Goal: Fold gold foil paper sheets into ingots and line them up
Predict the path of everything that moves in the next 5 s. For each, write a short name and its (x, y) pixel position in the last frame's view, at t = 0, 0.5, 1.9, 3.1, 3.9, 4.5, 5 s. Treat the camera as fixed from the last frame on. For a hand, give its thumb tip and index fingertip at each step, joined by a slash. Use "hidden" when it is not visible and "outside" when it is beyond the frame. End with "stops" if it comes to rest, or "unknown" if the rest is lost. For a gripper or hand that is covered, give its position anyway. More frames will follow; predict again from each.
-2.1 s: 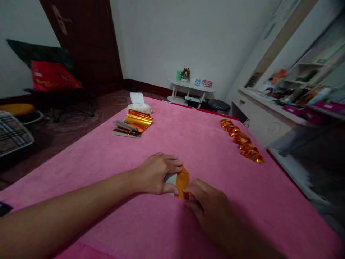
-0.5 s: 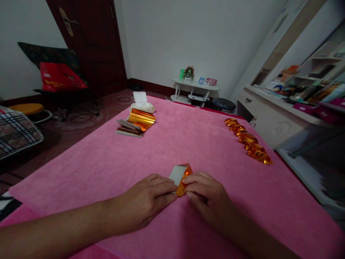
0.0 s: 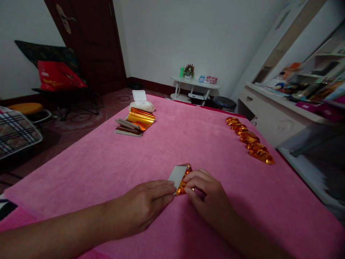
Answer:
gold foil paper sheet: (180, 178) (179, 177) (181, 176) (183, 175) (182, 175) (179, 178) (190, 172)
right hand: (190, 187)/(186, 195) (190, 185)/(189, 194) (189, 184)/(188, 189) (194, 200)/(186, 199) (193, 196)/(186, 197) (187, 195)/(185, 200) (204, 183)/(194, 180)

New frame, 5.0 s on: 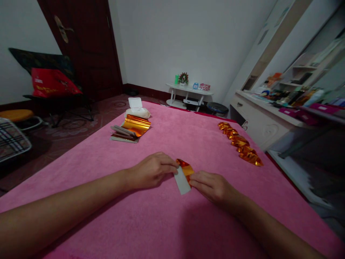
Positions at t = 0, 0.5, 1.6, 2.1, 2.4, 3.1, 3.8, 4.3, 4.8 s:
gold foil paper sheet: (184, 176) (177, 181) (180, 190) stops
left hand: (170, 172)/(182, 173) (167, 169)/(177, 171) (173, 202)/(178, 194) (174, 206)/(178, 203) (174, 206)/(179, 204) (177, 200)/(175, 205) (175, 199)/(174, 203) (175, 198)/(178, 193) (176, 206)/(178, 200)
right hand: (197, 186)/(188, 184) (200, 185)/(189, 181) (189, 199)/(185, 199) (191, 201)/(191, 207) (191, 205)/(191, 205) (192, 204)/(191, 206) (191, 205)/(191, 207) (187, 203)/(185, 195) (191, 202)/(183, 191)

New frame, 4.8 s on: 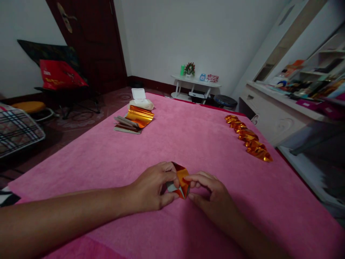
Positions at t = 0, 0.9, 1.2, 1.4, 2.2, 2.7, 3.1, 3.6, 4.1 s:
left hand: (176, 197)/(179, 191) (175, 194)/(179, 196) (173, 197)/(186, 197) (172, 198)/(184, 199) (173, 201)/(182, 200) (172, 201)/(182, 200) (177, 202)/(182, 200) (176, 202)/(181, 200) (176, 201)/(182, 197)
right hand: (192, 194)/(184, 183) (195, 194)/(187, 195) (192, 194)/(187, 199) (190, 198)/(186, 203) (188, 192)/(186, 198) (187, 192)/(188, 199) (187, 192)/(185, 190) (185, 190)/(185, 193) (185, 190)/(185, 191)

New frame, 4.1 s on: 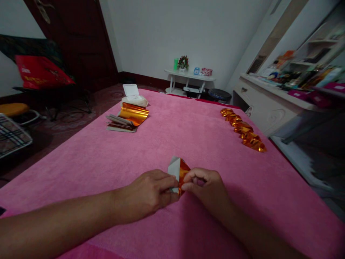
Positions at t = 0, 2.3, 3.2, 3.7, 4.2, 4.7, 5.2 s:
left hand: (177, 198)/(183, 193) (178, 196)/(182, 195) (178, 199)/(180, 197) (176, 191)/(182, 193) (178, 184)/(180, 187) (180, 190)/(182, 193) (176, 182)/(176, 188)
right hand: (185, 186)/(186, 187) (185, 185)/(184, 184) (197, 182)/(193, 185) (193, 193)/(185, 200) (190, 193)/(188, 201) (186, 194)/(185, 199) (187, 194)/(184, 200)

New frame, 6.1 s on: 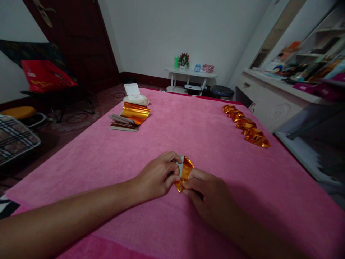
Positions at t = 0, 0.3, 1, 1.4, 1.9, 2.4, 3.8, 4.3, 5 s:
gold foil paper sheet: (183, 173) (184, 172) (183, 173) (183, 173) (184, 173) (184, 173) (178, 157) (182, 177) (181, 178)
left hand: (178, 177)/(177, 180) (178, 177)/(178, 180) (179, 181)/(177, 182) (178, 179)/(176, 182) (177, 178)/(177, 182) (179, 180)/(176, 180) (173, 164)/(180, 164) (180, 179)/(182, 173) (181, 180)/(184, 175)
right hand: (188, 189)/(188, 197) (188, 189)/(189, 196) (186, 188)/(183, 194) (187, 191)/(189, 200) (187, 192)/(191, 201) (188, 193)/(191, 201) (190, 153)/(186, 150) (199, 170)/(194, 171) (190, 169)/(188, 175)

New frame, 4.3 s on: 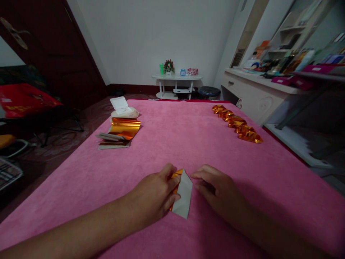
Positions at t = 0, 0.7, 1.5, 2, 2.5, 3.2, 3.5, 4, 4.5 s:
right hand: (198, 181)/(193, 183) (189, 181)/(188, 187) (189, 181)/(189, 187) (190, 184)/(187, 189) (190, 183)/(182, 181) (190, 182)/(182, 176) (189, 181)/(182, 176) (195, 188)/(190, 192) (197, 185)/(187, 182)

